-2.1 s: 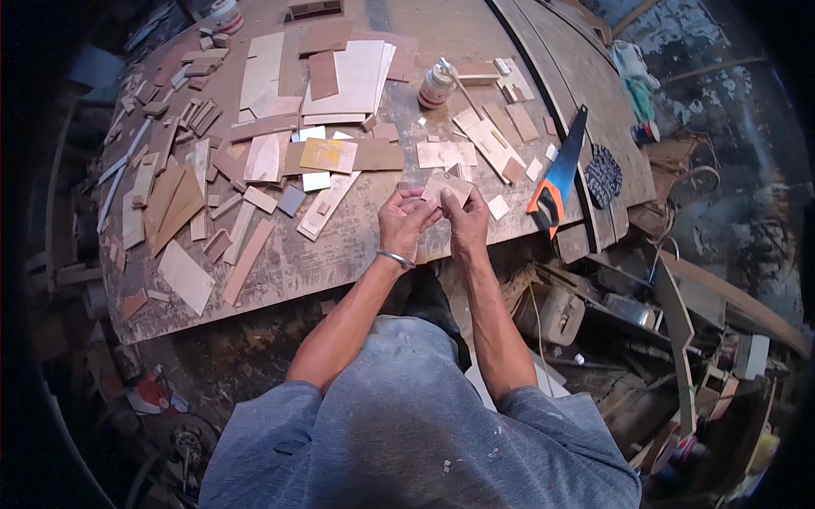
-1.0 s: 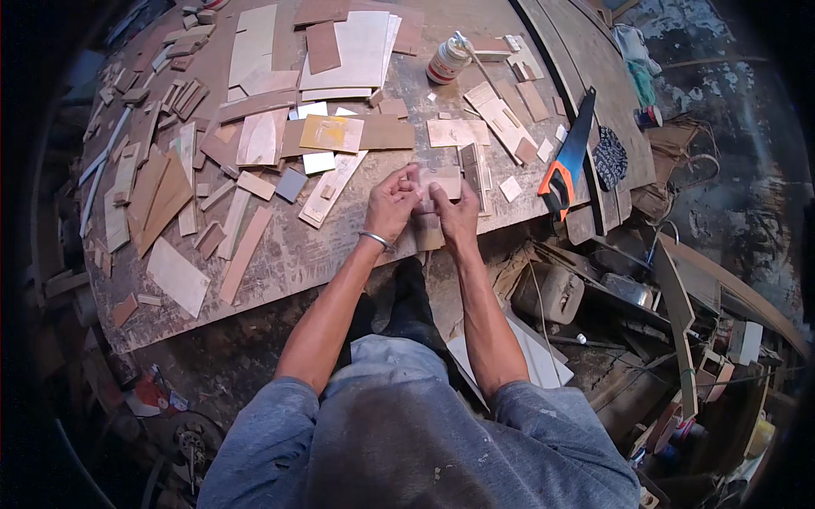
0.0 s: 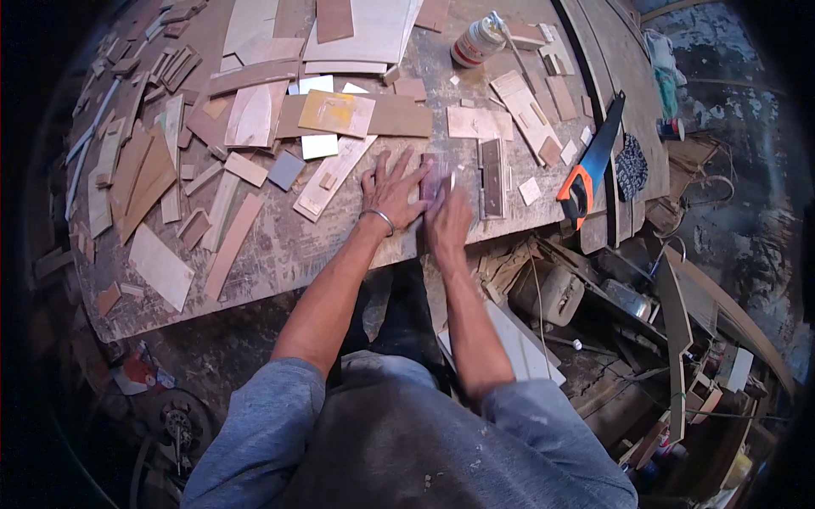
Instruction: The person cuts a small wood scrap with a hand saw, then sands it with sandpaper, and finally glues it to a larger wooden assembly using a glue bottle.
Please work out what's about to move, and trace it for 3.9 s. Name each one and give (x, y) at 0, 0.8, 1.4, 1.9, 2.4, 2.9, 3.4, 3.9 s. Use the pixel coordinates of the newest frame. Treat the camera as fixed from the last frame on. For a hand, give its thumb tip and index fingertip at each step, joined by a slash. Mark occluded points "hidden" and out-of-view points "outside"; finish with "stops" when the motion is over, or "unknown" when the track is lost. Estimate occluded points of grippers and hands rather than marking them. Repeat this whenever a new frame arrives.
small rectangular plywood piece: (452, 182) (462, 157) (462, 131) (492, 208) (374, 187) (419, 214) (444, 259) (444, 246)
wooden sanding block with reddish sandpaper: (433, 188) (440, 189) (443, 193) (457, 251) (428, 192) (434, 227) (453, 309) (422, 263)
left hand: (422, 205)/(429, 165) (425, 205)/(432, 164) (425, 204)/(431, 164) (471, 213)/(474, 202) (371, 178)/(373, 175) (421, 200)/(430, 202) (454, 263)/(462, 255) (433, 250)/(445, 243)
right hand: (442, 189)/(446, 189) (451, 168)/(455, 169) (454, 144)/(458, 144) (523, 220)/(505, 203) (434, 195)/(441, 198) (429, 217)/(440, 218) (476, 310)/(469, 302) (441, 266)/(447, 258)

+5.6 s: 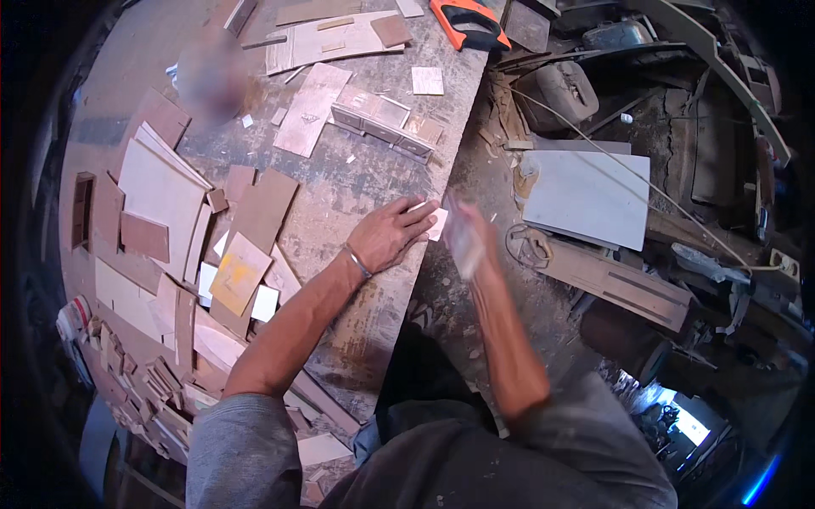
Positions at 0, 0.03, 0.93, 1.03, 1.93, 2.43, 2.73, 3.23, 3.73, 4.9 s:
wooden sanding block with reddish sandpaper: (461, 237) (466, 244) (438, 255) (447, 215) (440, 245) (488, 165) (471, 271) (448, 254) (473, 281) (493, 204)
right hand: (469, 205)/(457, 216) (469, 206)/(456, 216) (449, 239)/(463, 213) (452, 217)/(463, 191) (449, 224)/(460, 202) (487, 161)/(496, 145) (477, 261)/(482, 241) (453, 238)/(463, 212) (489, 270)/(483, 250) (497, 193)/(502, 174)

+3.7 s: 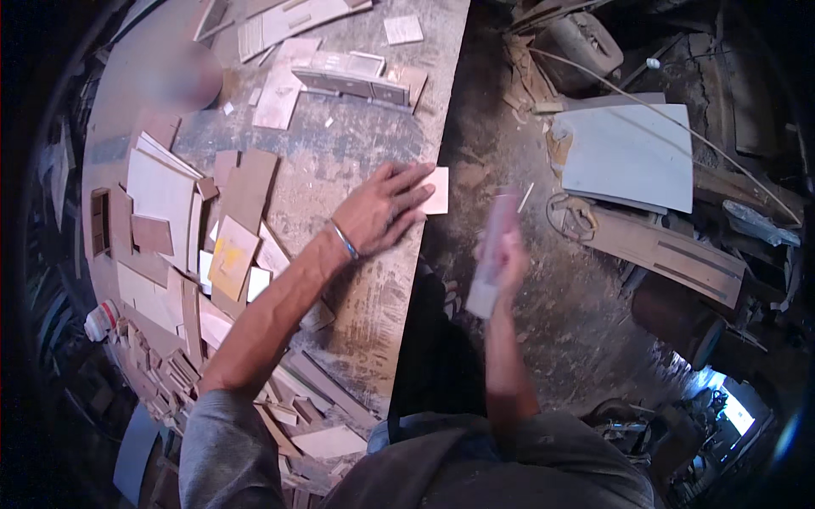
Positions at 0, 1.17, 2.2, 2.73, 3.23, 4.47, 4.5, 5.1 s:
small rectangular plywood piece: (432, 190) (427, 184) (426, 185) (434, 189) (427, 180) (328, 94) (331, 88) (340, 27)
wooden sanding block with reddish sandpaper: (493, 252) (500, 156) (475, 160) (452, 228) (451, 173) (308, 196) stops
left hand: (416, 213)/(430, 188) (421, 196)/(426, 163) (433, 218)/(422, 187) (421, 201)/(428, 178) (414, 198)/(423, 176) (309, 112)/(328, 102) (322, 98)/(333, 93) (347, 142)/(353, 143)
right hand: (508, 236)/(502, 215) (501, 142)/(507, 121) (476, 149)/(481, 127) (453, 208)/(462, 179) (454, 175)/(464, 148) (330, 82)/(322, 79) (335, 70)/(329, 72) (342, 15)/(323, 18)

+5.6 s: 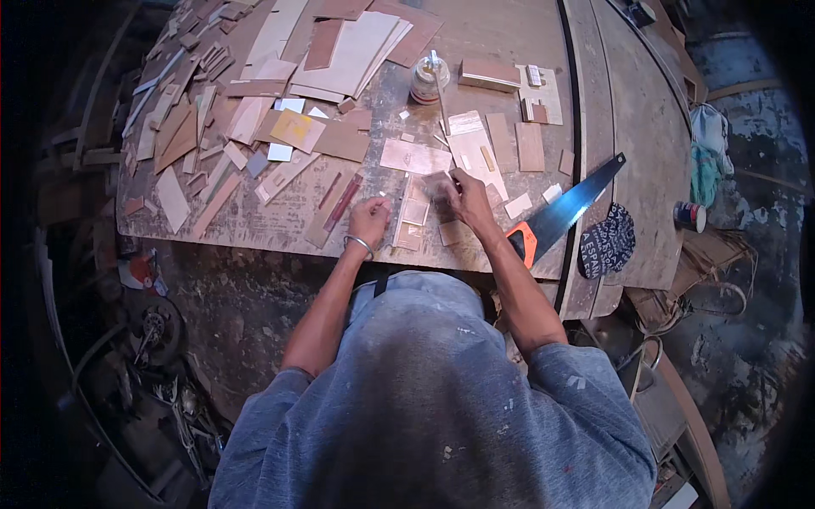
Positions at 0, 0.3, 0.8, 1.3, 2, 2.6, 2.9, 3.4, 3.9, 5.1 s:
small rectangular plywood piece: (439, 183) (432, 180) (428, 182) (428, 185) (426, 186) (425, 186) stops
left hand: (387, 206)/(389, 205) (397, 189)/(395, 183) (414, 185)/(410, 182) (418, 180)/(407, 184) (411, 183)/(406, 186) (411, 179)/(406, 179) (413, 186)/(410, 182) (409, 198)/(409, 188) (408, 200)/(408, 192) (406, 189)/(404, 185)
right hand: (445, 180)/(454, 180) (439, 183)/(440, 179) (437, 189)/(437, 184) (435, 194)/(433, 184) (434, 191)/(430, 184) (435, 194)/(432, 184) stops

